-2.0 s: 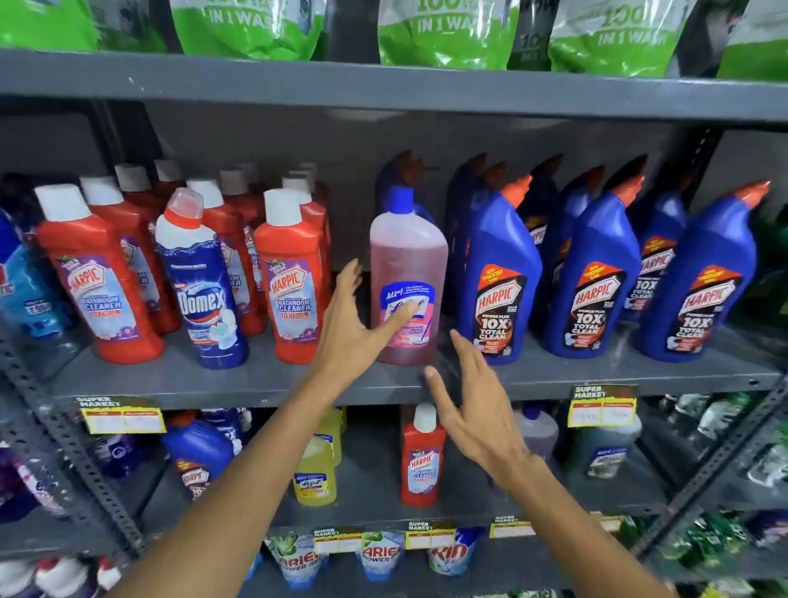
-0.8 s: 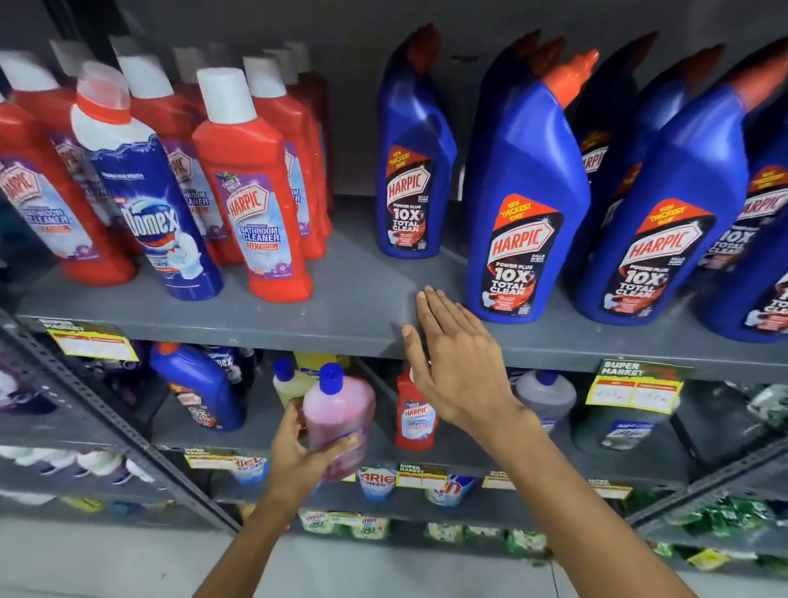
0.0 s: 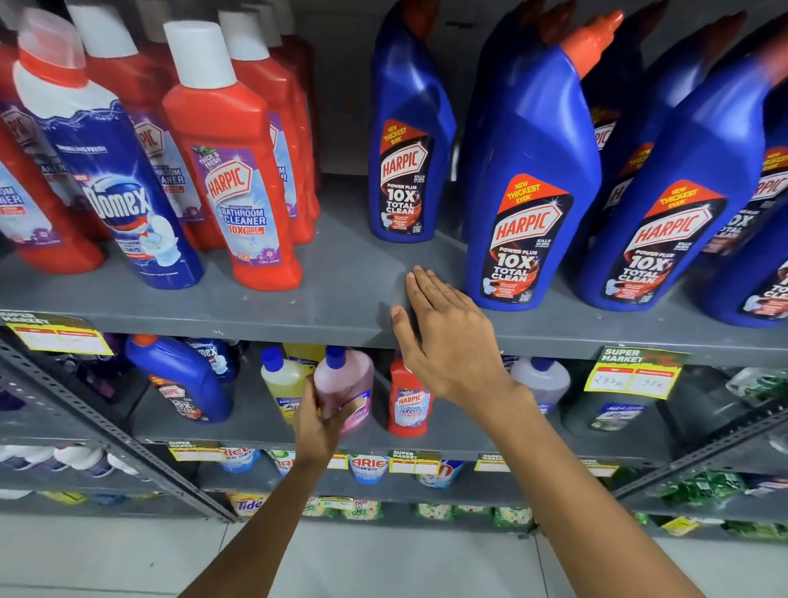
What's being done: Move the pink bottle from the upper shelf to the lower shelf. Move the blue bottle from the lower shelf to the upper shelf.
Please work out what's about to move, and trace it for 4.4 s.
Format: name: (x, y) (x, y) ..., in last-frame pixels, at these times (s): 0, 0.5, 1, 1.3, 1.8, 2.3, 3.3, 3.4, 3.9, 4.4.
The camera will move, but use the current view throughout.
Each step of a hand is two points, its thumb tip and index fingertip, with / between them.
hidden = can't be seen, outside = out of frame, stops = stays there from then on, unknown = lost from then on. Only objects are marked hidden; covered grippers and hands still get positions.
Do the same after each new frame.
blue Harpic bottle with orange cap: (180, 377) (180, 377) (180, 377) (180, 377) (180, 377) (180, 377) (181, 383) (176, 381) (137, 417) (312, 210)
left hand: (350, 413)/(326, 379) (357, 415)/(324, 387) (353, 415)/(327, 389) (351, 443)/(336, 436) (372, 469)/(355, 471) (189, 470)/(171, 465) (194, 411)/(186, 387) (193, 411)/(183, 386) (186, 469)/(183, 431) (347, 323)/(314, 251)
right hand: (401, 308)/(417, 275) (402, 307)/(415, 276) (403, 307)/(417, 274) (404, 310)/(416, 281) (418, 373)/(417, 328) (223, 398)/(213, 368) (224, 425)/(251, 394) (223, 425)/(249, 395) (285, 413)/(281, 377) (427, 317)/(439, 286)

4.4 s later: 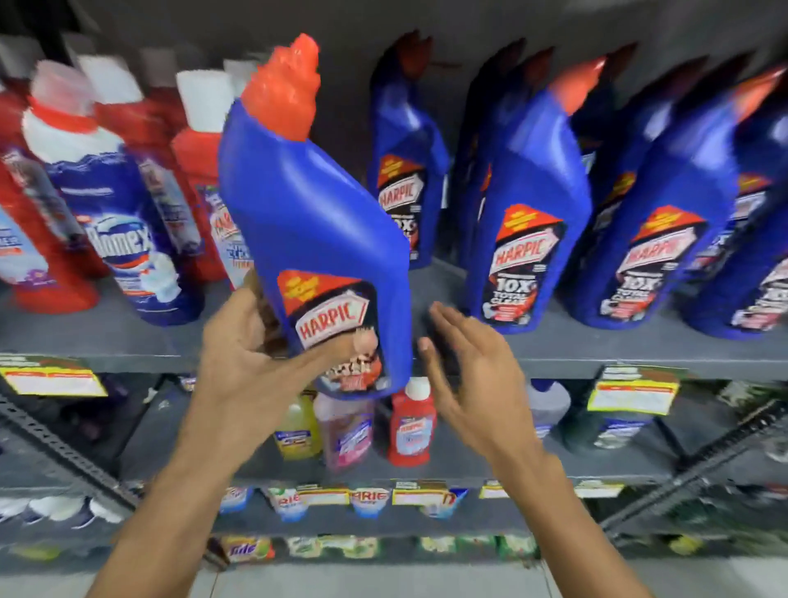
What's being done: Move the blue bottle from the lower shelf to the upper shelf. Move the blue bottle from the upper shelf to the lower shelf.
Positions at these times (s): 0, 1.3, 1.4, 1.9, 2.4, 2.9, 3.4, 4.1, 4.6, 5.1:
blue Harpic bottle with orange cap: (323, 247) (390, 217) (394, 216) (394, 213) (393, 226) stops
blue and white Domex bottle: (113, 216) (113, 216) (113, 216) (113, 216) (113, 216) (86, 217) (91, 447) (167, 425) stops
left hand: (357, 355)/(322, 285) (402, 280)/(374, 230) (403, 279)/(375, 230) (403, 290)/(367, 242) (85, 246)/(75, 270) (111, 281)/(75, 232) (107, 484)/(111, 437) (178, 451)/(166, 418) (181, 449)/(170, 417) (263, 525)/(242, 528)
right hand: (429, 343)/(439, 312) (427, 351)/(442, 320) (427, 351)/(442, 320) (425, 350)/(439, 316) (218, 362)/(231, 305) (177, 348)/(208, 312) (187, 347)/(211, 312) (182, 345)/(210, 310) (180, 348)/(207, 312) (257, 398)/(253, 361)

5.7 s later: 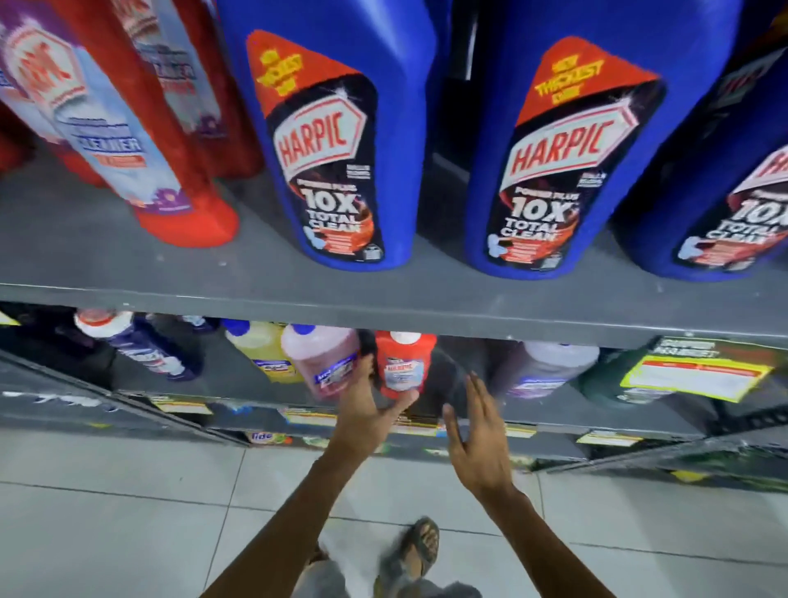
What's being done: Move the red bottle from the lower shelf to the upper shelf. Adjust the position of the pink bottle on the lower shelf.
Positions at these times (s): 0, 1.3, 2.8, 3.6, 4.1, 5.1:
pink bottle with blue cap: (324, 358) (324, 358) (324, 358) (324, 358) (319, 357) (400, 366)
red Harpic bottle with white cap: (404, 363) outside outside outside stops
left hand: (414, 394)/(388, 362) outside outside (235, 422)/(224, 401) (336, 383)/(311, 354) (387, 388)/(381, 350)
right hand: (447, 407)/(465, 379) (165, 343)/(156, 305) (57, 277)/(107, 233) (315, 411)/(335, 377) (425, 409)/(447, 383) (435, 409)/(458, 382)

